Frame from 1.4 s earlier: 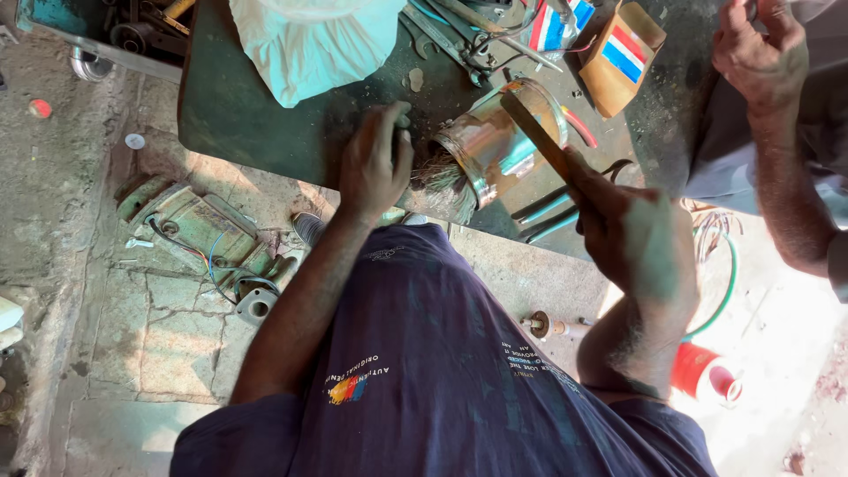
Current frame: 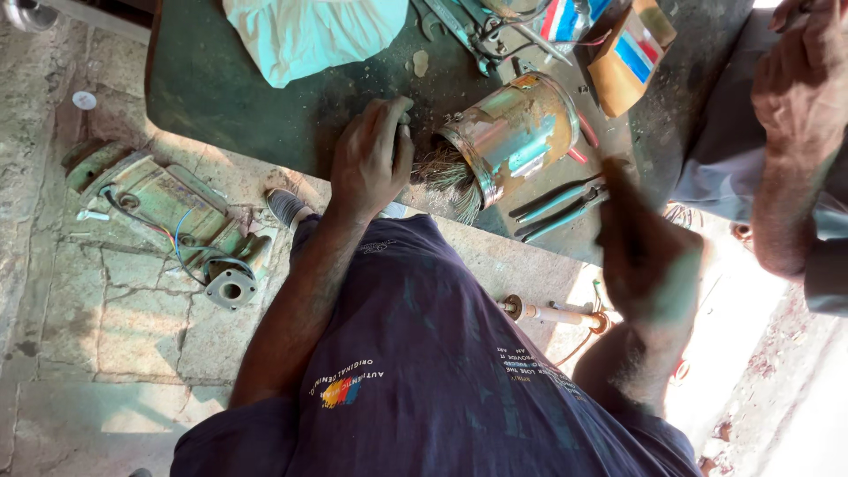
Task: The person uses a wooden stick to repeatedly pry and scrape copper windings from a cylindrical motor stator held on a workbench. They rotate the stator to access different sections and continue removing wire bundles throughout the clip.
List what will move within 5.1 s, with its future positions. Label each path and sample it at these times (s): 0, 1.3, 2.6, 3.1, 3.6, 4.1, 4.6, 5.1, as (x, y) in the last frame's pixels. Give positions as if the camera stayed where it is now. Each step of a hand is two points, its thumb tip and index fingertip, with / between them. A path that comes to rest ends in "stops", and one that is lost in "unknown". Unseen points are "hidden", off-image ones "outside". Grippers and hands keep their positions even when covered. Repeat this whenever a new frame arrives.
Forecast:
cylindrical metal motor stator: (509, 136) (509, 136) (509, 136) (532, 131) (537, 136) (538, 138) (525, 144) (517, 143)
flat rusty stick-like file: (599, 156) (629, 148) (588, 159) (580, 160) (577, 142) (628, 161) (601, 167) (591, 148)
left hand: (403, 128)/(405, 97) (402, 128)/(405, 99) (417, 116)/(411, 87) (522, 190)/(503, 85) (520, 194)/(514, 86) (520, 195)/(509, 92) (515, 196)/(497, 98) (508, 205)/(487, 101)
right hand: (611, 212)/(620, 169) (642, 192)/(640, 154) (602, 204)/(611, 170) (579, 204)/(601, 171) (576, 214)/(609, 173) (613, 210)/(640, 195) (609, 212)/(629, 180) (595, 195)/(608, 155)

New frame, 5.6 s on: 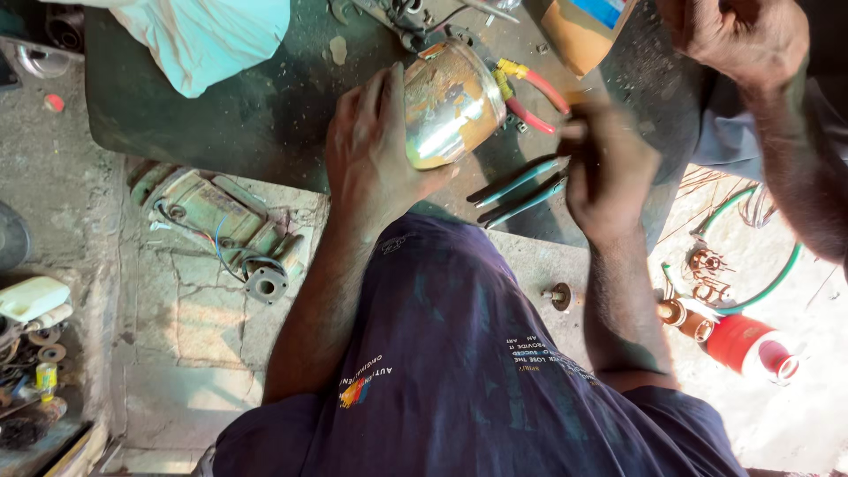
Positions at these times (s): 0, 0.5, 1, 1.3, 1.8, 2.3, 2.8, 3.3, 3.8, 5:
cylindrical metal motor stator: (445, 106) (445, 105) (446, 107) (441, 107) (442, 108) (441, 108) (444, 108) (422, 96) (415, 97) (435, 103)
flat rusty stick-like file: (556, 106) (538, 94) (506, 92) (503, 98) (507, 98) (513, 107) (507, 104) (528, 121) (507, 118) (470, 48)
left hand: (445, 170)/(392, 65) (444, 173)/(392, 65) (445, 173)/(391, 67) (446, 172)/(390, 63) (446, 171)/(390, 62) (446, 171)/(391, 62) (447, 172)/(394, 61) (434, 148)/(388, 50) (429, 149)/(385, 56) (446, 165)/(390, 53)
right hand: (575, 125)/(556, 107) (564, 125)/(555, 105) (545, 144)/(548, 113) (544, 156)/(544, 121) (533, 162)/(534, 123) (537, 165)/(537, 120) (534, 171)/(538, 132) (544, 177)/(554, 151) (526, 168)/(537, 136) (513, 133)/(516, 75)

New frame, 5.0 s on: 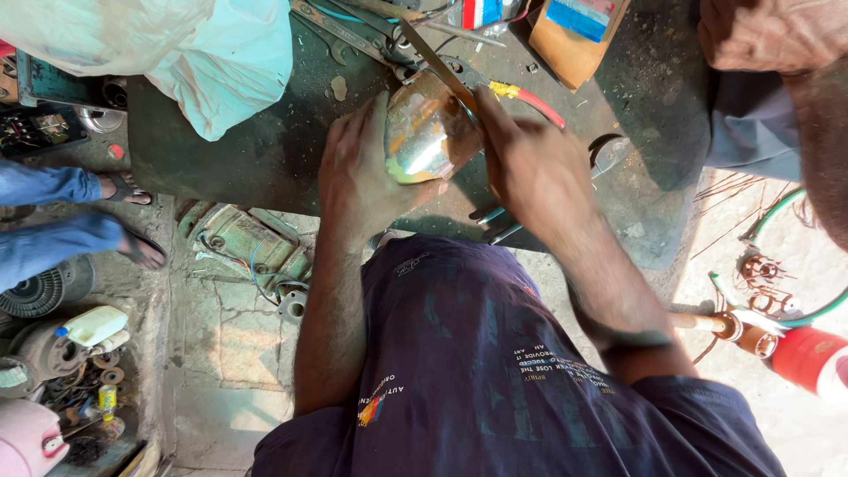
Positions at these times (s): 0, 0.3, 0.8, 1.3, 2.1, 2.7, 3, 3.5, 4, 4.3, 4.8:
cylindrical metal motor stator: (425, 130) (426, 130) (429, 143) (428, 151) (437, 138) (436, 135) (436, 137) (436, 137) (433, 140) (436, 141) (435, 147)
flat rusty stick-like file: (449, 80) (508, 157) (451, 88) (526, 132) (511, 163) (494, 139) (495, 148) (502, 152) (506, 168) (496, 138) (468, 121)
small red and yellow sticker: hidden hidden hidden hidden (433, 92) (434, 90) (433, 94) (434, 94) (429, 96) (427, 96) (440, 119)
left hand: (440, 186)/(380, 91) (438, 188)/(382, 94) (444, 195)/(389, 109) (422, 209)/(394, 108) (447, 189)/(398, 96) (444, 192)/(398, 93) (445, 192)/(397, 97) (442, 196)/(395, 98) (441, 194)/(396, 99) (443, 195)/(397, 103) (445, 195)/(412, 124)
right hand: (498, 152)/(495, 99) (530, 197)/(532, 156) (500, 161)/(493, 114) (548, 184)/(556, 141) (530, 212)/(537, 166) (516, 195)/(519, 151) (509, 187)/(516, 146) (521, 204)/(527, 156) (530, 222)/(537, 172) (517, 191)/(518, 138) (509, 188)/(510, 131)

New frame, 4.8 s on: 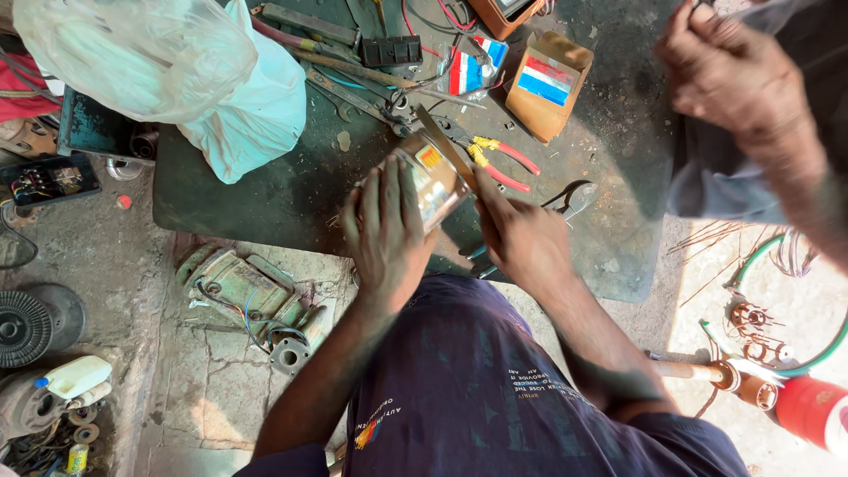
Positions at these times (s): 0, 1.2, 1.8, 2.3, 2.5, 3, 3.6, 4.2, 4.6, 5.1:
cylindrical metal motor stator: (424, 182) (439, 203) (444, 200) stops
flat rusty stick-like file: (453, 159) (497, 223) (529, 210) (549, 229) (533, 230) (539, 209) (496, 214) (512, 225) (484, 191) (480, 190)
small red and yellow sticker: (429, 158) (443, 202) (457, 215) (464, 208) (464, 198) (453, 202) (492, 159) stops
left hand: (436, 225)/(402, 161) (455, 244)/(420, 164) (451, 247)/(424, 170) (454, 244)/(423, 168) (453, 238)/(423, 167) (446, 242)/(417, 168) (447, 243)/(419, 168) (450, 243)/(423, 168) stops
right hand: (491, 217)/(490, 166) (515, 263)/(517, 221) (549, 259)/(559, 214) (553, 275)/(559, 236) (545, 283)/(554, 247) (530, 266)/(539, 229) (518, 262)/(521, 228) (530, 264)/(531, 226) (518, 255)/(523, 212) (512, 249)/(516, 210)

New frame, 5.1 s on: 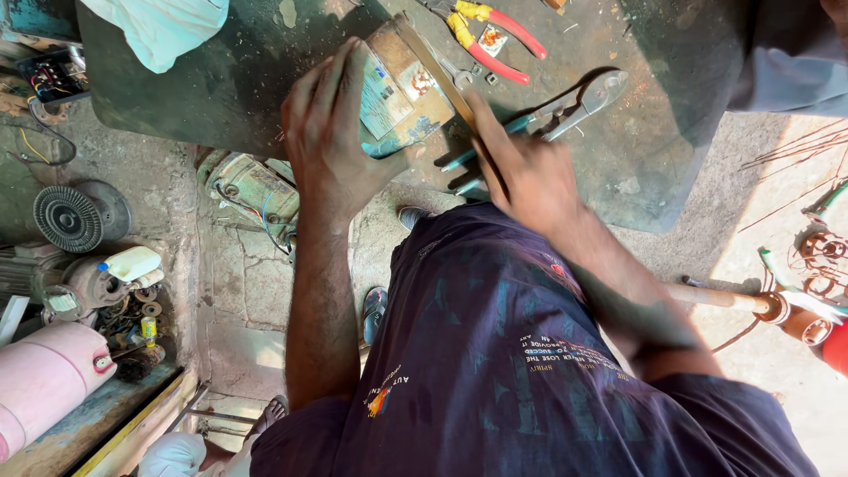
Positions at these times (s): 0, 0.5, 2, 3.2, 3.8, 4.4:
cylindrical metal motor stator: (391, 91) (392, 93) (393, 98) (385, 99) (379, 111) (378, 137)
flat rusty stick-like file: (444, 82) (500, 163) (475, 138) (428, 75) (406, 63) (472, 148)
left hand: (411, 150)/(356, 44) (412, 152)/(359, 44) (410, 158)/(355, 48) (405, 158)/(346, 53) (411, 164)/(343, 62) (383, 144)/(381, 112)
right hand: (488, 162)/(487, 108) (521, 205)/(516, 159) (508, 203)/(499, 155) (481, 166)/(476, 98) (445, 148)/(435, 76) (500, 209)/(497, 145)

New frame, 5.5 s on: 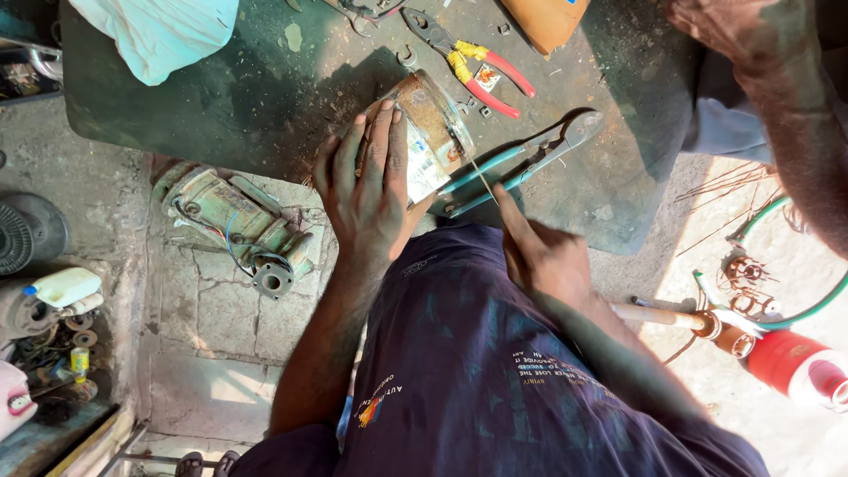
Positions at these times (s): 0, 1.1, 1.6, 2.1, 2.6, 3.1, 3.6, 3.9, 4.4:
cylindrical metal motor stator: (412, 140) (426, 160) (408, 142) (424, 124) (408, 136) (377, 126) (377, 116) (390, 113) (390, 113)
flat rusty stick-like file: (481, 178) (476, 133) (451, 87) (468, 71) (466, 118) (459, 121) (465, 167) (446, 100) (450, 110)
left hand: (431, 187)/(395, 113) (435, 205)/(402, 127) (426, 193)/(376, 116) (422, 159)/(411, 98) (414, 196)/(385, 98) (405, 175)/(355, 64) (403, 150)/(352, 48) (416, 152)/(367, 44) (406, 143)/(373, 60)
right hand: (504, 219)/(495, 169) (467, 174)/(485, 134) (456, 165)/(465, 136) (451, 139)/(474, 116) (470, 174)/(467, 147) (487, 194)/(493, 127) (478, 210)/(476, 149) (472, 195)/(477, 134) (471, 197)/(480, 137)

